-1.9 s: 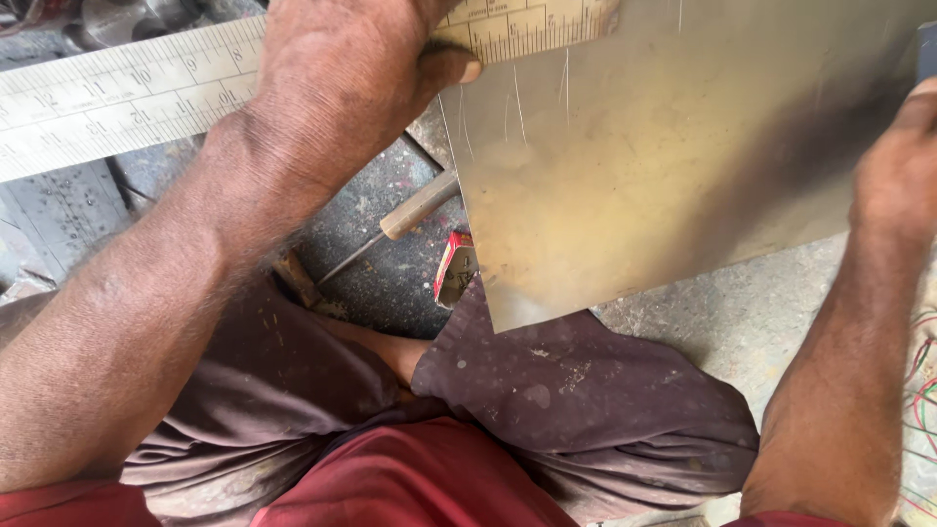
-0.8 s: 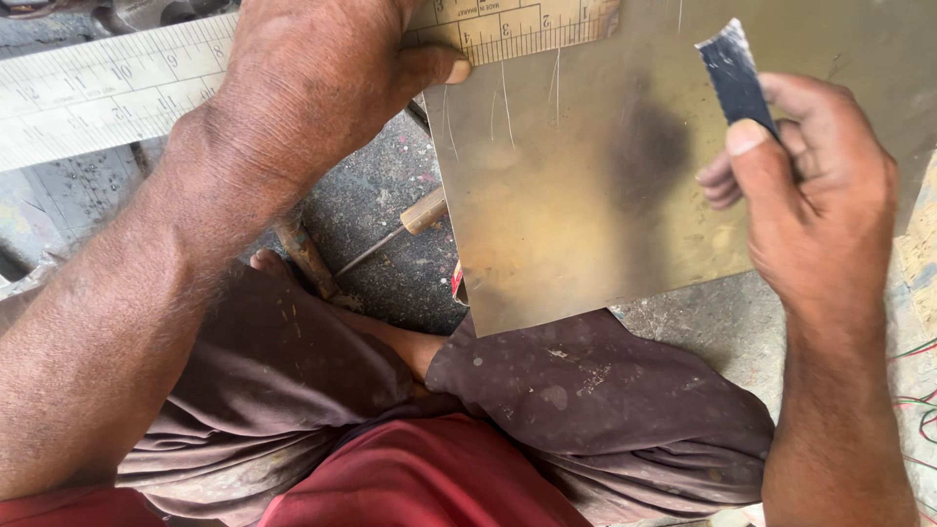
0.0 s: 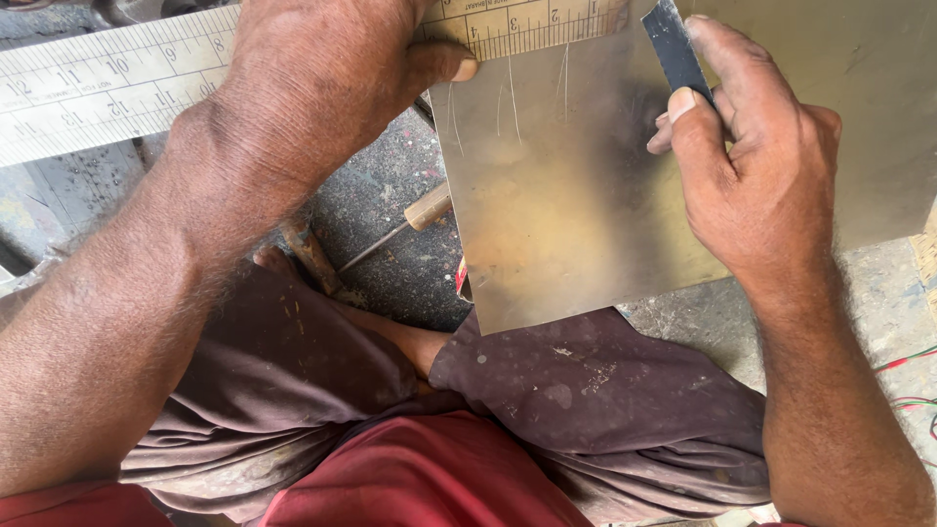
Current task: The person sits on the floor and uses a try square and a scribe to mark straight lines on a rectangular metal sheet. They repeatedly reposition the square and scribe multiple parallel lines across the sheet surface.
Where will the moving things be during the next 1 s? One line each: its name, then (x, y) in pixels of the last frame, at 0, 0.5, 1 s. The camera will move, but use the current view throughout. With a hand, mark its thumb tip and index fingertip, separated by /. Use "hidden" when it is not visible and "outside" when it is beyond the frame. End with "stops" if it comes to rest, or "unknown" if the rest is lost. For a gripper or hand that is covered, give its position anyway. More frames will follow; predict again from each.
dark flat blade scribe: (681, 64) (673, 61) (640, 131)
left hand: (461, 70)/(421, 20) (458, 67)/(413, 25) (464, 68)/(433, 1)
right hand: (689, 96)/(699, 32) (686, 91)/(685, 24) (672, 124)/(660, 71)

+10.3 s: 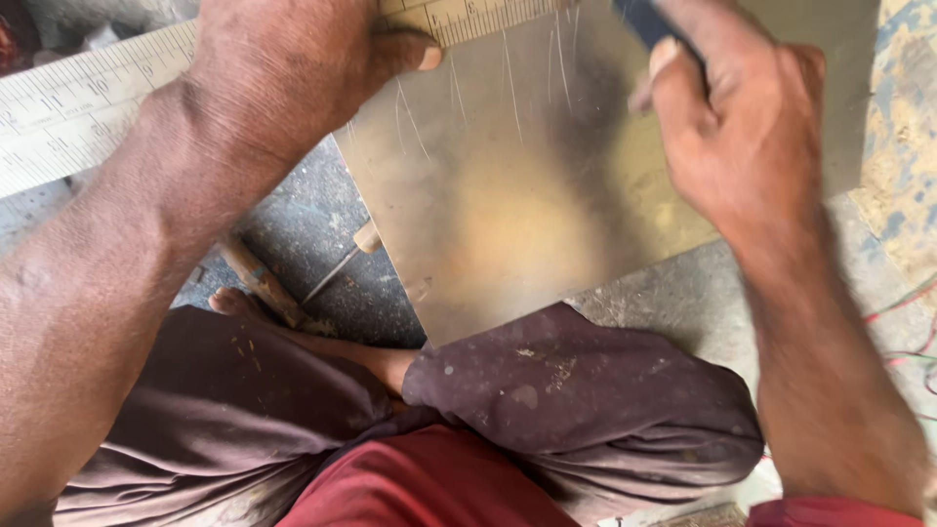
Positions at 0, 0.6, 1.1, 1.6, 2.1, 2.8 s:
steel try square: hidden (448, 7) (224, 230) (214, 273) (285, 249) (272, 249)
rectangular metal sheet: (608, 123) (608, 123) (618, 145) (628, 106) (603, 147) (603, 147)
dark flat blade scribe: (654, 28) (620, 118) (577, 227) (595, 159) (616, 213) (500, 292)
right hand: (662, 58)/(634, 10) (651, 131)/(637, 86) (555, 328)/(570, 236) (558, 277)/(579, 182) (623, 277)/(614, 232) (512, 312)/(508, 301)

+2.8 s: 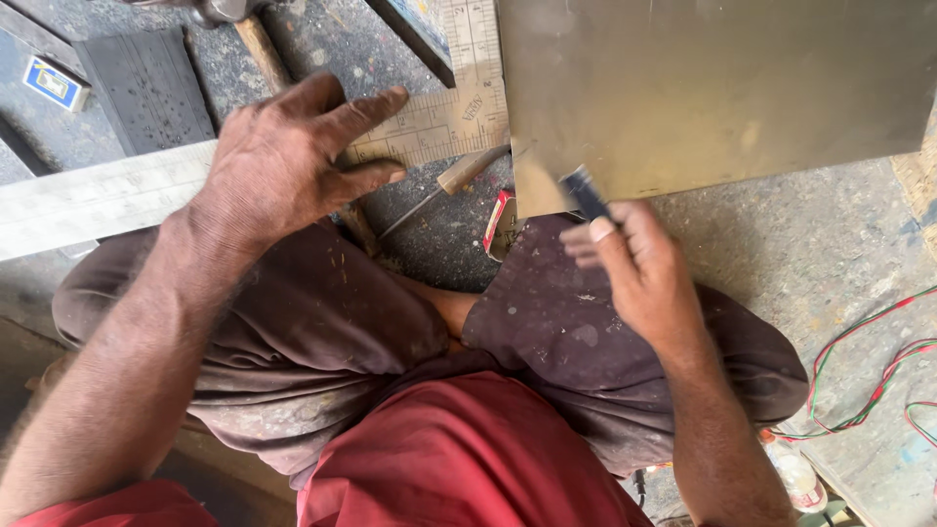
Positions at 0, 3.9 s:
dark flat blade scribe: (590, 202) (611, 201)
right hand: (602, 217)/(594, 214) (611, 224)/(617, 206)

